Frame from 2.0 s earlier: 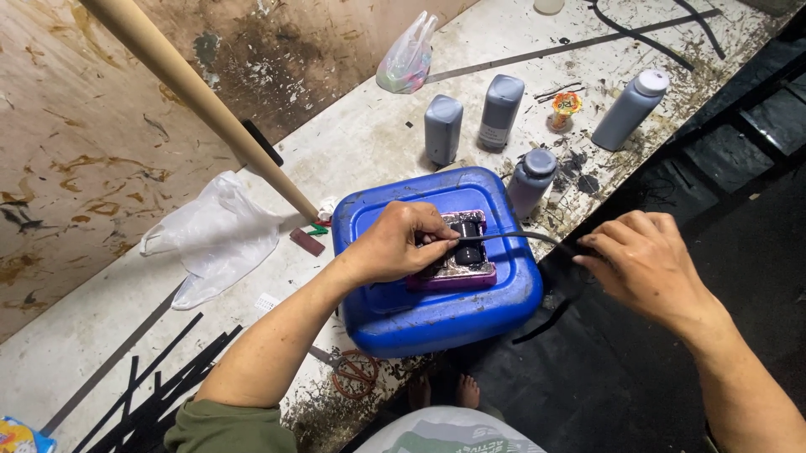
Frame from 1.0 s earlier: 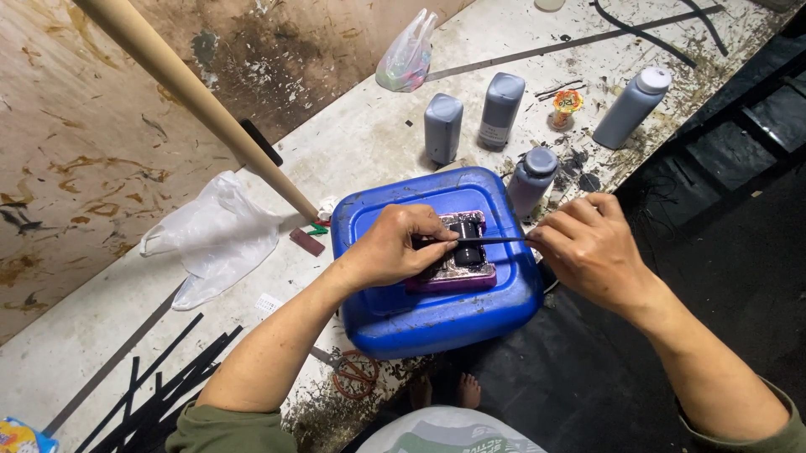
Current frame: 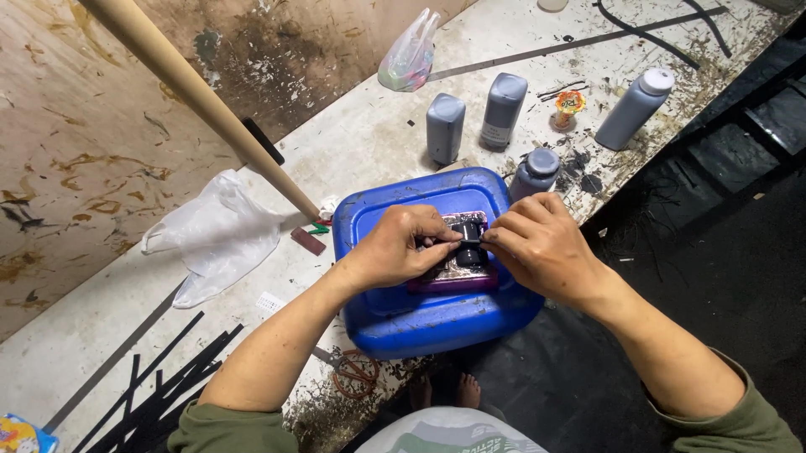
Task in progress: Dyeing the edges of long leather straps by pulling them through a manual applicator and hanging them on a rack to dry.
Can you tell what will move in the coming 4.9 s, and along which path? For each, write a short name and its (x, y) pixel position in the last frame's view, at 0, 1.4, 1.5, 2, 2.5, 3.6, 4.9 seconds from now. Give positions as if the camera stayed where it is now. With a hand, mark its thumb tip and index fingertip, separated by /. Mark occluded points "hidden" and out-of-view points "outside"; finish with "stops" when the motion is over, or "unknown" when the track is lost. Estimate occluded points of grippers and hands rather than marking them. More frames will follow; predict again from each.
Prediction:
long black leather strap: (476, 243) (499, 240) (497, 241) (495, 242) (495, 243) (571, 367) outside
left hand: (453, 247)/(461, 240) (451, 274)/(491, 235) (452, 276)/(490, 233) (470, 285)/(489, 236) (477, 287)/(491, 241) (529, 391)/(521, 390) outside
right hand: (483, 238)/(488, 239) (530, 236)/(525, 240) (528, 236)/(523, 240) (527, 240)/(528, 244) (527, 241)/(525, 245) (582, 371)/(585, 383) outside

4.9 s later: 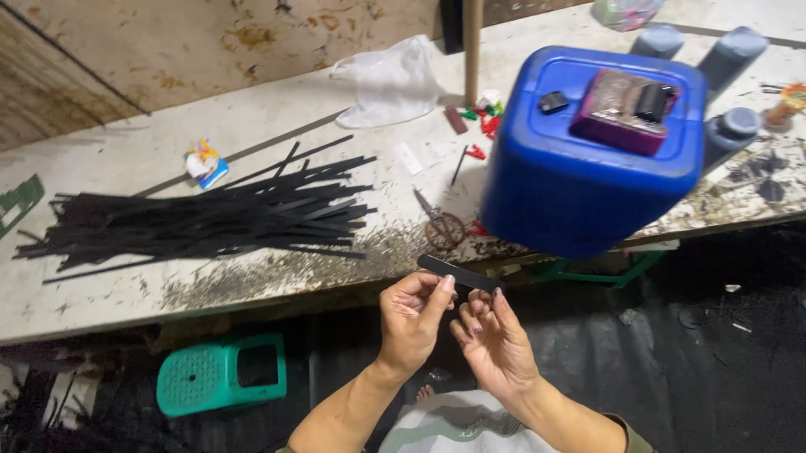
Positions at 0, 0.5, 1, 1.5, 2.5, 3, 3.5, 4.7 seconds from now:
long black leather strap: (479, 281) (402, 316) (368, 341) (353, 348) (344, 356) (344, 363) (343, 367) (356, 365)
left hand: (451, 280)/(451, 296) (375, 325)/(380, 343) (306, 355)/(313, 365) (315, 360)/(322, 373) (295, 375)/(299, 383) (313, 379)/(321, 388) (299, 390)/(308, 397) (297, 387)/(303, 397)
right hand: (496, 289)/(487, 302) (395, 326)/(400, 341) (381, 346)/(384, 356) (378, 348)/(389, 363) (377, 353)/(382, 366) (367, 363)/(372, 377) (383, 361)/(384, 364) (397, 360)/(399, 370)

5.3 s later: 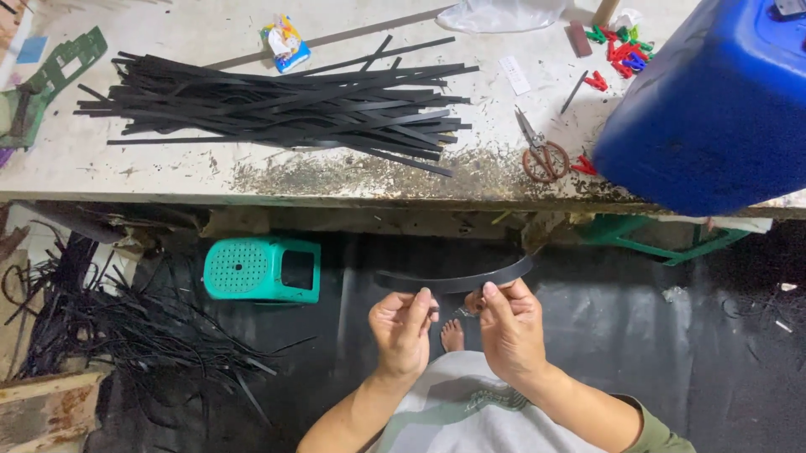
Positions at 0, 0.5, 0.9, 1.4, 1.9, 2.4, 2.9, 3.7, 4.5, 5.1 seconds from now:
long black leather strap: (466, 283) (470, 288) (498, 301) (510, 317) (500, 322) (472, 325) (462, 322) (442, 311) (419, 279) (341, 307)
left hand: (425, 296)/(432, 305) (405, 308)/(409, 321) (434, 325)/(440, 337) (478, 332)/(483, 342) (434, 351)/(433, 371) (407, 350)/(414, 359) (403, 345)/(408, 353) (342, 346)/(350, 352) (349, 326)/(355, 327) (332, 364)/(301, 353)
right hand: (488, 286)/(487, 293) (516, 285)/(520, 296) (553, 292)/(562, 310) (543, 312)/(544, 312) (550, 314)/(553, 324) (559, 299)/(567, 311) (509, 318)/(518, 326) (546, 287)/(552, 301) (471, 259)/(487, 273) (366, 300)/(394, 327)

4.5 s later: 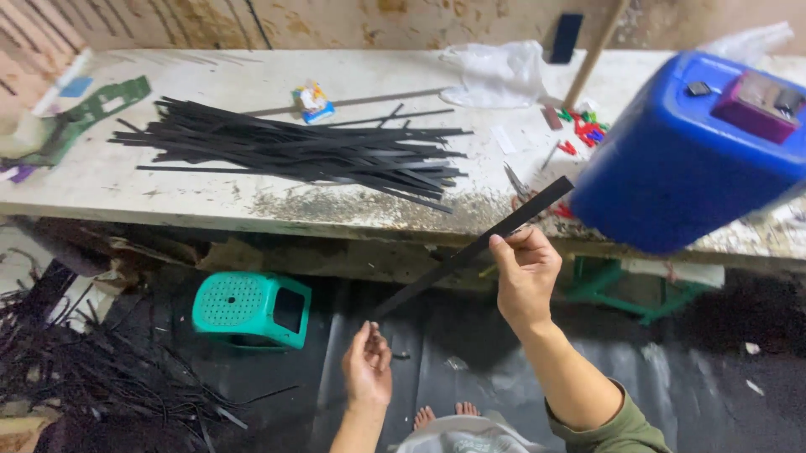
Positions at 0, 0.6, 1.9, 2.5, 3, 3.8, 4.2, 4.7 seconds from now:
long black leather strap: (441, 269) (398, 252) (347, 293) (341, 247) (326, 196) (255, 166) (255, 164) (241, 163)
left hand: (367, 325)/(371, 327) (403, 274)/(378, 266) (340, 283)/(339, 289) (339, 240)/(335, 244) (330, 193)/(325, 197) (258, 161)/(250, 180) (210, 144)/(208, 154) (187, 142)/(181, 160)
right hand: (493, 236)/(506, 248) (407, 265)/(431, 286) (397, 301)/(403, 294) (388, 265)/(375, 243) (430, 244)/(433, 246) (406, 218)/(415, 230) (313, 278)/(331, 261) (306, 268)/(321, 259)

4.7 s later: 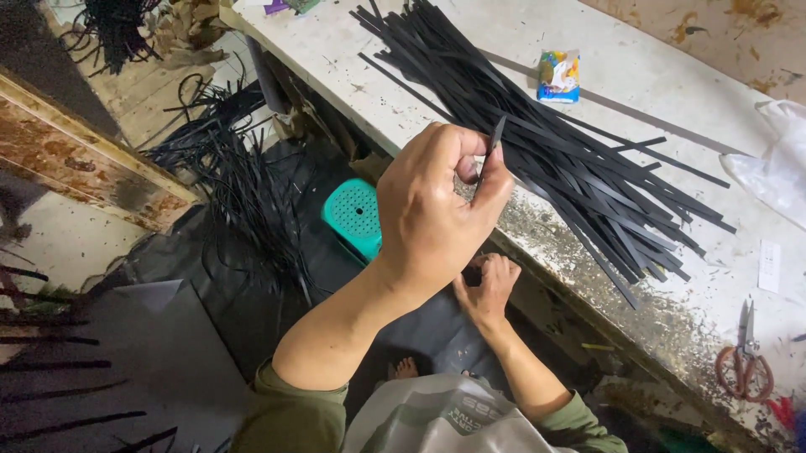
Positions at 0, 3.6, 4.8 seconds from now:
long black leather strap: (489, 154) outside outside
left hand: (492, 152)/(475, 177) outside unknown

